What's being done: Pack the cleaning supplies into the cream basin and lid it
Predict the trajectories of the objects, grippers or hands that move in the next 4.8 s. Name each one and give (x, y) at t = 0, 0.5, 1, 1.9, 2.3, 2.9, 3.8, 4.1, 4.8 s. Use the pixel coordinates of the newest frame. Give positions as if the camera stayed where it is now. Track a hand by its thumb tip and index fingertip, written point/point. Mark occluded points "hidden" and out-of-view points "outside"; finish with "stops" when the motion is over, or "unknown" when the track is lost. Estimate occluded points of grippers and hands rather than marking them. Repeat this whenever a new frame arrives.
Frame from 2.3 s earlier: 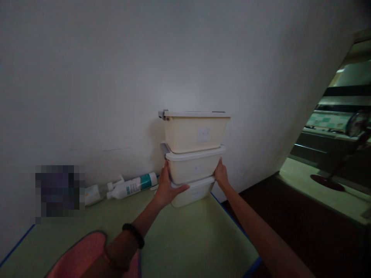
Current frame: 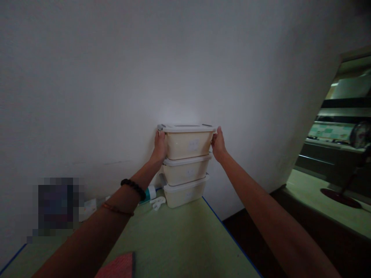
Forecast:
cream plastic basin: (188, 144) (174, 144) (97, 209) (103, 235) (100, 276) outside (95, 272) stops
white lid with gray handle: (188, 127) (177, 118) (122, 164) (116, 197) (111, 230) (106, 233) (109, 227) stops
right hand: (219, 126)/(204, 130) (224, 126)/(208, 124) (184, 155)/(169, 147) (150, 180)/(154, 166) (145, 198)/(147, 198) (141, 209)/(146, 211) (143, 202)/(146, 196) stops

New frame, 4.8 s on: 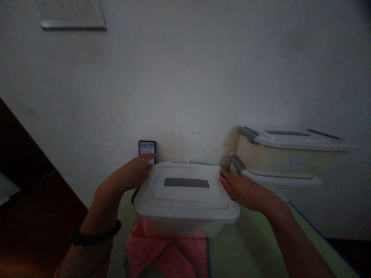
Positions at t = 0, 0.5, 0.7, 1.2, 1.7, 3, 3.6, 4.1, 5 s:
white lid with gray handle: (187, 189) (187, 189) (187, 189) (187, 189) (187, 189) (185, 189) (185, 189) (186, 188) (192, 179)
left hand: (154, 166)/(158, 159) (191, 182)/(187, 167) (191, 183)/(187, 167) (191, 183)/(189, 169) (167, 193)/(168, 175) (169, 200)/(169, 174) (181, 189)/(178, 182) (199, 186)/(179, 182) (182, 171)/(178, 156)
right hand: (221, 179)/(219, 171) (222, 176)/(219, 171) (224, 176)/(221, 171) (229, 172)/(223, 164) (193, 184)/(191, 184) (187, 186)/(186, 177) (207, 161)/(201, 171) (221, 148)/(213, 161) (203, 178)/(195, 167)

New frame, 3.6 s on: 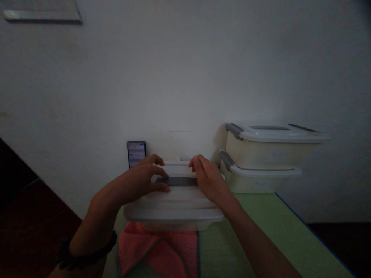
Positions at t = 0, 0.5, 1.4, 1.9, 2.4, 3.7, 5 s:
white lid with gray handle: (176, 188) (177, 187) (182, 178) (195, 168) (199, 171) (200, 170) (258, 209)
left hand: (169, 188)/(167, 182) (187, 184)/(169, 182) (169, 171)/(166, 155) (167, 152)/(155, 124) (173, 156)/(158, 124) (178, 156)/(164, 132) (188, 186)/(193, 172)
right hand: (195, 159)/(190, 169) (208, 145)/(201, 159) (191, 176)/(183, 165) (193, 171)/(206, 166) (192, 171)/(209, 172) (191, 172)/(198, 163) (236, 177)/(252, 196)

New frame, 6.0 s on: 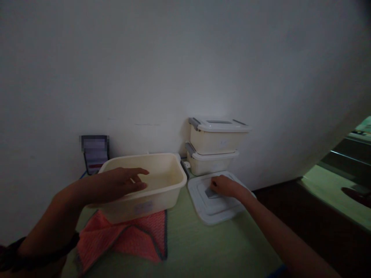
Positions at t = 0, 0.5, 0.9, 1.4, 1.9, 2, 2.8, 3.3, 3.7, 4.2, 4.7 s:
cream plastic basin: (145, 187) (140, 186) (138, 153) (152, 137) (146, 144) (140, 147) (128, 202) (136, 193) stops
pink cleaning cloth: (126, 235) (126, 235) (126, 235) (126, 235) (79, 189) (60, 185) (118, 157) (122, 164) (134, 168) (138, 162) (145, 162)
left hand: (145, 184)/(151, 178) (125, 165)/(123, 159) unknown
right hand: (210, 186)/(213, 187) (185, 166)/(187, 173) (177, 149)/(179, 149) (184, 138)/(187, 136) (176, 139)/(181, 139) (174, 143)/(178, 142) (171, 172)/(167, 163) (178, 167)/(170, 166) (150, 164)/(152, 145) (159, 158)/(171, 157) (161, 158)/(167, 166)

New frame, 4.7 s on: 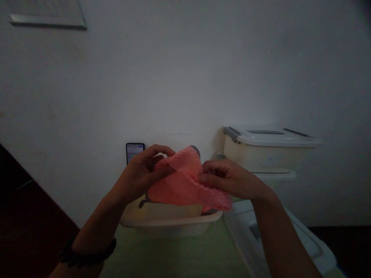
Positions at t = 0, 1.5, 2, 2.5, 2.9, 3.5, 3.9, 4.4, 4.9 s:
pink cleaning cloth: (185, 181) (172, 176) (180, 173) (175, 172) (158, 191) (183, 183) (178, 185) (169, 197) (178, 191)
left hand: (174, 169)/(172, 156) (148, 150)/(150, 150) (143, 148)/(143, 145) (140, 140)/(139, 151) (166, 160)/(165, 162) (174, 198)/(174, 188) (164, 180)/(160, 183) (180, 186)/(180, 189) (170, 184)/(167, 179)
right hand: (199, 176)/(204, 184) (199, 181)/(201, 176) (223, 148)/(225, 147) (223, 140)/(222, 148) (191, 169)/(190, 157) (206, 150)/(202, 152) (210, 159)/(207, 154) (180, 184)/(179, 175) (193, 167)/(191, 172)

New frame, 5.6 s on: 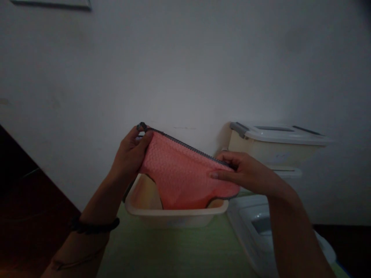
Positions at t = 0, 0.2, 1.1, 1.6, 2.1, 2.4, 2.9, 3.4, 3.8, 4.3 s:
pink cleaning cloth: (183, 171) (183, 168) (186, 183) (198, 166) (183, 163) (183, 163) (187, 164) (191, 157) (188, 159) (180, 187)
left hand: (155, 133)/(151, 135) (156, 134)/(152, 135) (191, 170)/(190, 163) (165, 164)/(168, 158) (150, 139)/(146, 125) (147, 137)/(150, 133) (156, 153)/(159, 140) (153, 146)/(151, 137) (149, 138)/(147, 138) (187, 171)/(185, 163)
right hand: (211, 173)/(218, 175) (218, 165)/(220, 169) (200, 158)/(199, 164) (234, 132)/(231, 134) (223, 138)/(219, 142) (222, 138)/(220, 130) (228, 141)/(223, 134) (233, 142)/(234, 130) (232, 147)/(228, 146) (192, 171)/(192, 167)

